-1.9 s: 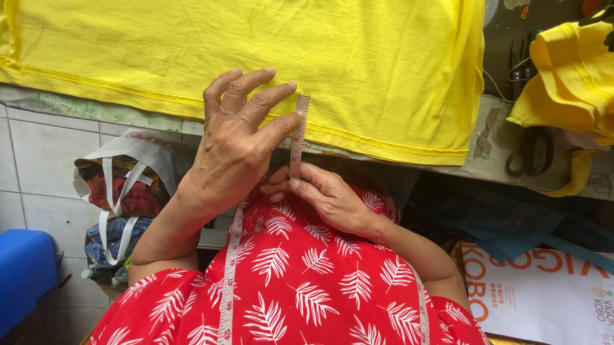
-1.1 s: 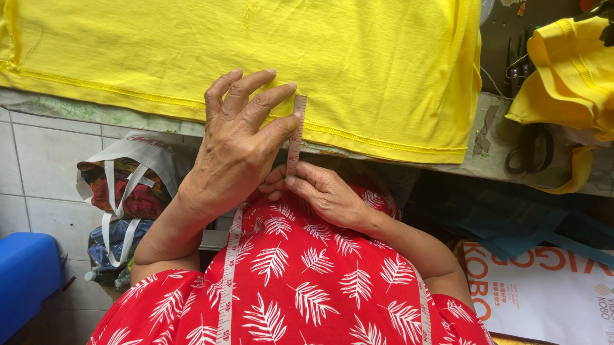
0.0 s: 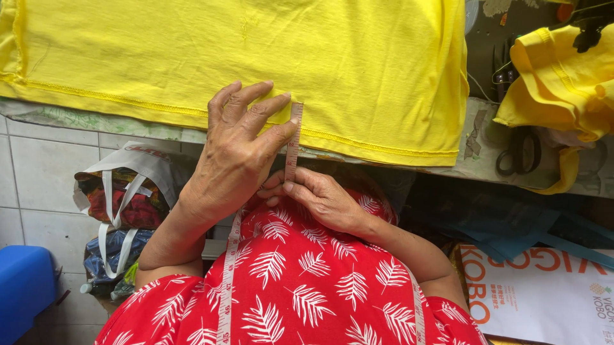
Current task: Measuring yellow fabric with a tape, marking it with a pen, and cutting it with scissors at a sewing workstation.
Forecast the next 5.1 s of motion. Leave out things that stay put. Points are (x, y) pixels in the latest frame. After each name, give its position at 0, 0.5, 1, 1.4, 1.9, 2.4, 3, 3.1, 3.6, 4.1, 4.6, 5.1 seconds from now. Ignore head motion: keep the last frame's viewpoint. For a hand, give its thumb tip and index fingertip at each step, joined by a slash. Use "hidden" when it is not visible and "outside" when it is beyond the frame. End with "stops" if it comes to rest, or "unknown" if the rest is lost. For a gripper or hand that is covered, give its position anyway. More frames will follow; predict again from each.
left hand: (287, 146)/(293, 127) (282, 131)/(293, 125) (282, 154)/(293, 126) (279, 136)/(291, 126) (278, 133)/(291, 127) (279, 131)/(291, 125) (276, 129)/(291, 110) (278, 128)/(294, 108) (280, 129)/(294, 110) (289, 130)/(299, 107) (282, 124)/(298, 113) (289, 122)/(300, 114)
right hand: (282, 183)/(266, 188) (281, 183)/(266, 188) (285, 180)/(267, 184) (291, 177)/(274, 179) (291, 179)/(274, 180) (291, 179)/(274, 180) (286, 175)/(267, 177) (286, 175)/(267, 177) (285, 175)/(265, 177) (284, 172)/(267, 176) (284, 171)/(265, 172) (293, 174)/(276, 177)

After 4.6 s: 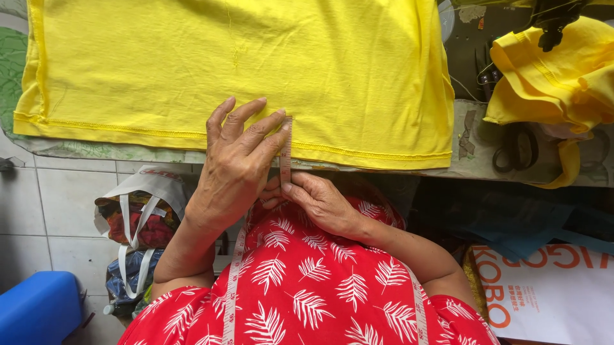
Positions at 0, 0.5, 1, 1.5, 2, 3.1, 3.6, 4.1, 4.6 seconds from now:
pink measuring tape: (285, 161) (290, 159) (432, 164) (421, 155) (415, 170) (490, 160) (445, 162) (449, 164) (463, 175)
left hand: (274, 142)/(289, 131) (281, 141)/(290, 132) (351, 132)/(366, 122) (450, 71)/(444, 82) (456, 75)/(469, 86) (444, 154)/(478, 109) (431, 163)/(437, 155) (434, 165)/(456, 152) (442, 170)/(466, 150)
right hand: (282, 185)/(265, 188) (290, 187)/(275, 191) (429, 197)/(415, 190) (442, 179)/(435, 166) (444, 183)/(436, 172) (484, 190)/(473, 183) (440, 190)/(429, 188) (439, 190)/(430, 191) (458, 193)/(453, 181)

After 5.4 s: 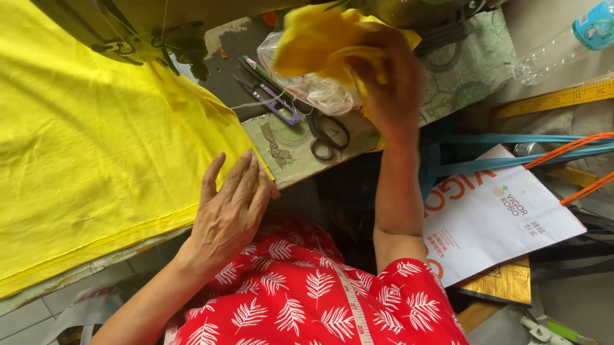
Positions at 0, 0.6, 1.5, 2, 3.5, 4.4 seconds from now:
pink measuring tape: (353, 302) (355, 293) (348, 302) (350, 310) (284, 197) (188, 245)
green marking pen: (259, 71) (259, 71) (255, 65) (247, 147) hidden (220, 265)
crumpled yellow fabric scrap: (341, 46) (388, 67) (389, 80) stops
left hand: (265, 189)/(264, 178) (275, 190)/(265, 174) (260, 195)/(262, 176) (264, 193)/(267, 174) (272, 201)/(260, 179) (163, 209)/(157, 211)
right hand: (352, 61)/(359, 36) (359, 106)/(369, 72) (266, 69)/(257, 62) (260, 136)/(245, 141) (276, 197)/(274, 194) (212, 265)/(212, 263)

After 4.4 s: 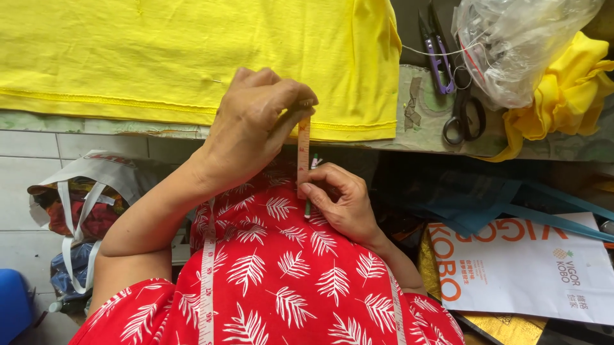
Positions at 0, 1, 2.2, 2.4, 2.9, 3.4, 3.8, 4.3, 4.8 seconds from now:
pink measuring tape: (303, 155) (294, 149) (305, 98) (303, 95) (302, 97) (300, 94) (297, 94) (293, 134) (202, 147)
green marking pen: (311, 190) (299, 196) (358, 178) (373, 174) (342, 92) (325, 96) (366, 184) (310, 176) (240, 182)
left hand: (313, 106)/(308, 105) (304, 102)/(296, 100) (306, 106)/(300, 104) (325, 140)/(307, 106) (321, 151)/(304, 113) (309, 139)/(310, 113) (293, 129)/(303, 110) (286, 132)/(291, 96) (205, 121)/(178, 68)
right hand: (304, 186)/(302, 184) (289, 187)/(291, 184) (338, 179)/(330, 169) (378, 228)/(354, 155) (319, 86)/(319, 84) (304, 87)/(308, 89) (343, 185)/(329, 178) (281, 172)/(280, 175) (207, 186)/(201, 190)

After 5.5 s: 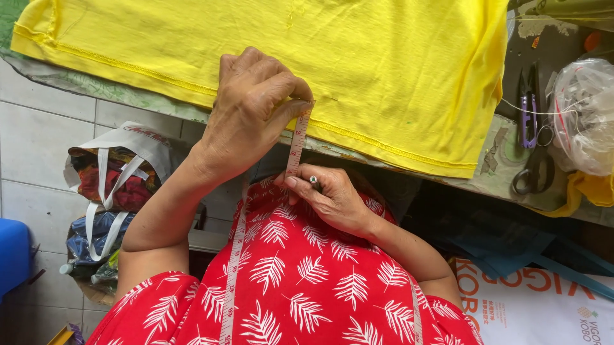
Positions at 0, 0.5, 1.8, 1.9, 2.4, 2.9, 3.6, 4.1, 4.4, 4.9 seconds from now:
pink measuring tape: (297, 144) (297, 143) (309, 92) (306, 92) (308, 93) (314, 92) (254, 128) (218, 133) (217, 129) (220, 127)
green marking pen: (315, 181) (313, 179) (349, 74) (344, 71) (357, 71) (318, 174) (271, 188) (245, 176) stops
left hand: (309, 100)/(306, 100) (314, 93)/(306, 96) (336, 144)/(313, 109) (333, 142)/(311, 110) (339, 149)/(315, 114) (309, 108)/(308, 111) (259, 146)/(242, 83) (231, 82)/(215, 79) (230, 74)/(216, 72) (227, 71)/(215, 72)
right hand: (288, 180)/(276, 182) (288, 177)/(276, 179) (320, 80)/(321, 79) (321, 80)/(320, 79) (337, 80)/(334, 80) (308, 175)/(317, 160) (233, 189)/(221, 187) (217, 181)/(207, 181) stops

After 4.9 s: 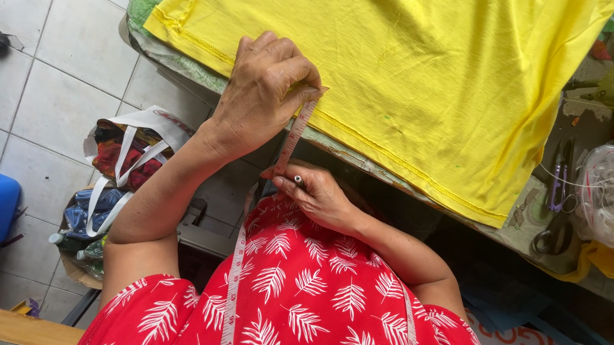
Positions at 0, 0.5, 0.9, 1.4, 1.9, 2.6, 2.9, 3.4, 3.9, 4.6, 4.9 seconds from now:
pink measuring tape: (295, 135) (302, 123) (321, 81) (317, 80) (318, 81) (301, 123) (289, 136) (228, 119) (231, 104) (231, 100) (232, 99)
green marking pen: (299, 181) (317, 201) (426, 114) (358, 66) (405, 50) (302, 165) (297, 180) (252, 177) (243, 162) (242, 154) (242, 153)
left hand: (320, 88)/(313, 88) (321, 87)/(313, 79) (339, 125)/(322, 90) (331, 125)/(321, 97) (338, 128)/(322, 97) (310, 109)/(315, 82) (271, 133)/(271, 113) (243, 59)/(237, 62) (256, 46)/(242, 45) (259, 39)/(248, 38) (260, 40)/(249, 38)
right hand: (274, 180)/(263, 177) (302, 200)/(305, 169) (377, 124)/(375, 125) (330, 70)/(333, 71) (360, 60)/(372, 54) (278, 163)/(274, 169) (265, 180)/(254, 180) (229, 178)/(221, 171) (218, 163)/(208, 163) (216, 154)/(205, 157) (215, 154)/(205, 156)

